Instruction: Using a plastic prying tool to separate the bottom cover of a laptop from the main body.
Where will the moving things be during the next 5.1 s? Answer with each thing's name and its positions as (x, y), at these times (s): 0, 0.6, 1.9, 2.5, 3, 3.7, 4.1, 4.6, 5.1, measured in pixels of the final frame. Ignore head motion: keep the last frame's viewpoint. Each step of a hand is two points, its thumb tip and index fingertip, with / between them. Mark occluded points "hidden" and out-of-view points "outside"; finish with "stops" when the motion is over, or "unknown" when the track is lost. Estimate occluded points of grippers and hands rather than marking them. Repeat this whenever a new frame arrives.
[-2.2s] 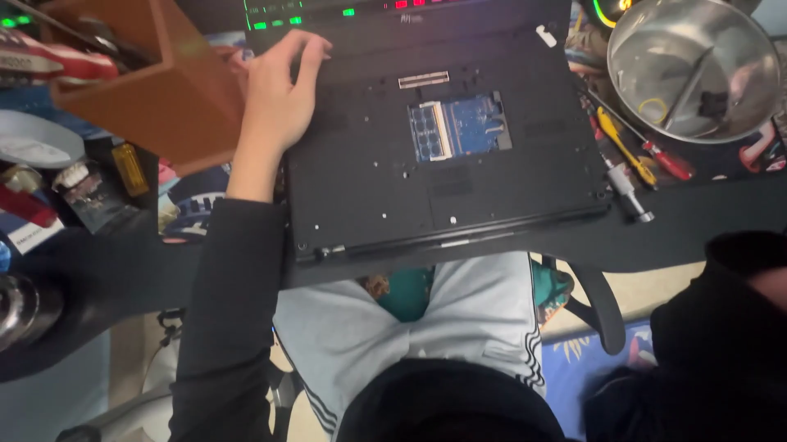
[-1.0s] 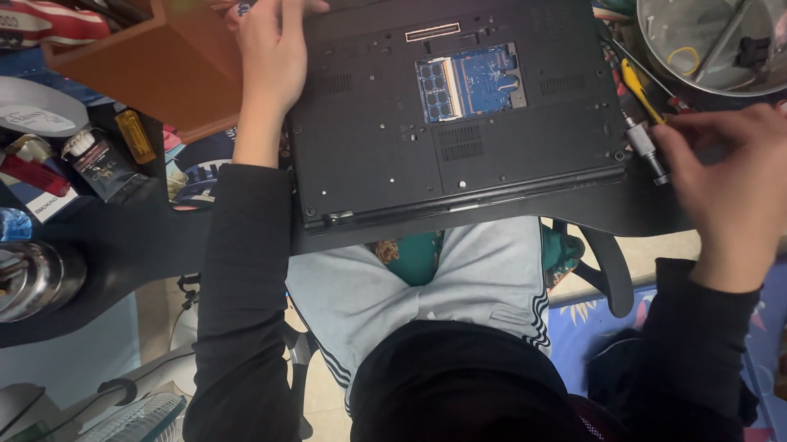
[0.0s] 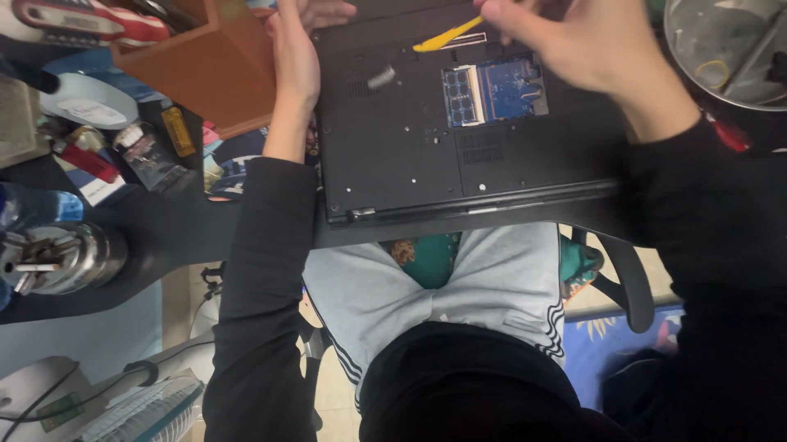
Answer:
yellow and black toothbrush: (440, 41) (424, 62) (411, 111) (395, 94) (391, 41) (403, 75) (391, 129) (397, 133) (404, 137)
left hand: outside outside/(340, 2) outside/(345, 3) outside/(341, 4) outside outside outside outside outside
right hand: (486, 0)/(500, 25) (454, 64)/(435, 61) (437, 106)/(414, 102) (419, 79)/(400, 80) (412, 39)/(394, 38) (424, 59)/(406, 64) (412, 117)/(393, 121) (412, 120)/(396, 124) (416, 122)/(401, 127)

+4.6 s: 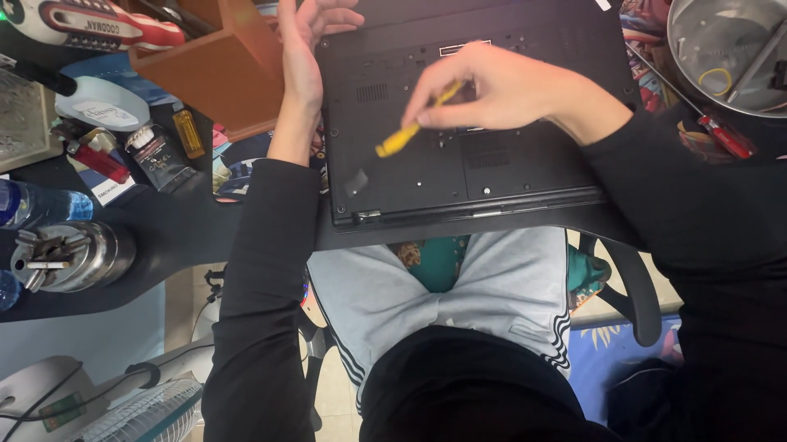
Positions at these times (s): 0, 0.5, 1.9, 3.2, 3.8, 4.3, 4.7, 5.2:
yellow and black toothbrush: (406, 134) (413, 138) (406, 93) (394, 52) (402, 90) (402, 152) (400, 147) (404, 156)
left hand: outside outside outside/(357, 9) outside outside outside/(345, 4) stops
right hand: (420, 121)/(405, 125) (425, 124)/(410, 129) (425, 93)/(411, 95) (413, 38)/(402, 39) (419, 81)/(406, 82) (417, 135)/(399, 138) (419, 141)/(401, 144) (421, 149)/(405, 153)

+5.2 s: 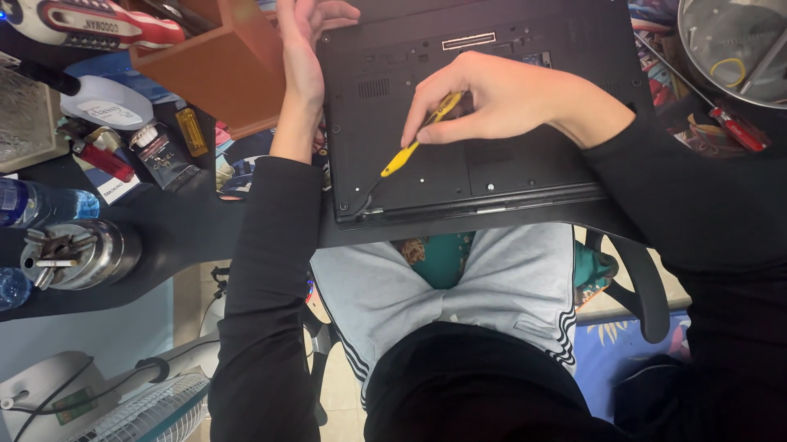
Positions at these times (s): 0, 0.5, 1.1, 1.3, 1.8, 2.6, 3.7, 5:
yellow and black toothbrush: (406, 153) (409, 158) (411, 135) (409, 131) (413, 125) (406, 90) (412, 43) (410, 44)
right hand: (422, 146)/(407, 150) (419, 142)/(404, 145) (425, 124)/(412, 127) (425, 120)/(410, 124) (424, 108)/(413, 111) (422, 70)/(412, 74) (428, 46)/(418, 45) (431, 34)/(424, 31)

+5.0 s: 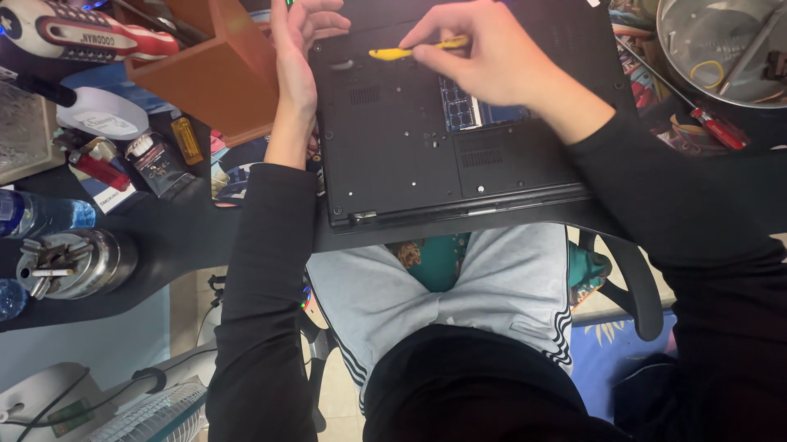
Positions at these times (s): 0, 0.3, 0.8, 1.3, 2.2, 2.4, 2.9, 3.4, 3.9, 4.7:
yellow and black toothbrush: (398, 53) (398, 76) (396, 160) (406, 164) (408, 143) (410, 140) (419, 151) (411, 132) (406, 126) (399, 102)
left hand: (275, 1)/(341, 7) (276, 4)/(338, 1) (277, 6)/outside (275, 1)/(336, 9) (276, 2)/(343, 7) (275, 2)/(342, 5) (276, 3)/(345, 8) (276, 2)/(344, 8) (276, 2)/(341, 6) (290, 2)/(338, 11)
right hand: (419, 42)/(412, 40) (412, 69)/(403, 70) (409, 149)/(395, 155) (421, 155)/(407, 161) (425, 136)/(410, 141) (428, 134)/(413, 139) (430, 136)/(414, 139) (424, 121)/(411, 125) (421, 116)/(407, 118) (415, 103)/(402, 102)

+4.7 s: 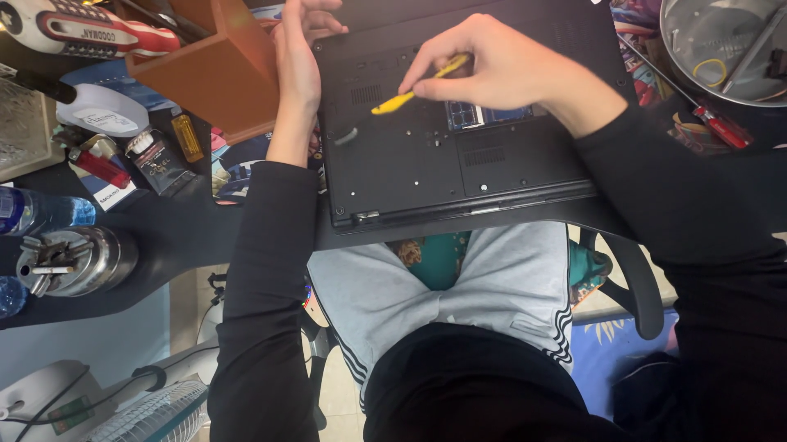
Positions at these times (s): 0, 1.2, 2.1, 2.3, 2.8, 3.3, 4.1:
yellow and black toothbrush: (401, 99) (402, 71) (404, 40) (404, 42) (399, 65) (408, 39) (406, 43)
right hand: (416, 100)/(404, 99) (418, 54)/(409, 56) (425, 44)/(406, 39) (426, 46)/(405, 44) (423, 53)/(404, 50) (429, 46)/(410, 45) (428, 41)/(409, 40)

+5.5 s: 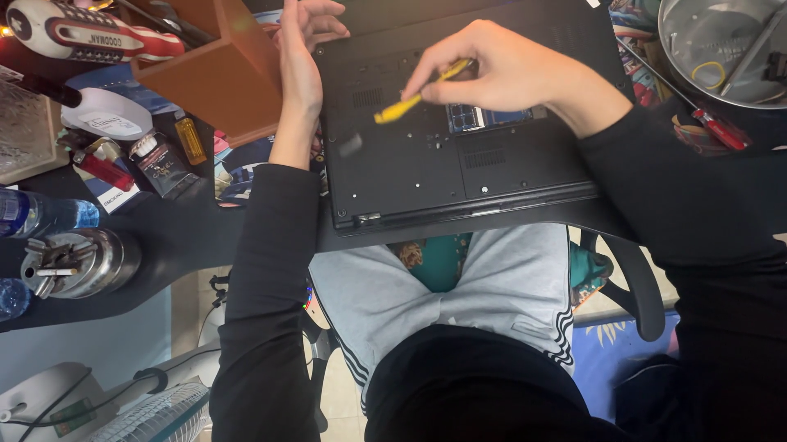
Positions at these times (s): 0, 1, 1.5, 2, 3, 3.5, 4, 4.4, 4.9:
yellow and black toothbrush: (405, 106) (409, 158) (409, 158) (410, 156) (410, 159) (404, 147) (405, 171) (407, 136) (414, 128)
left hand: outside/(339, 15) (290, 1)/(338, 13) (299, 5)/(343, 11) (191, 10)/(260, 4) (213, 40)/(267, 40) unknown
right hand: (419, 96)/(404, 98) (424, 148)/(408, 150) (421, 147)/(407, 151) (423, 146)/(408, 151) (425, 146)/(408, 147) (421, 142)/(403, 144) (417, 161)/(402, 164) (424, 132)/(409, 132) (425, 111)/(413, 110)

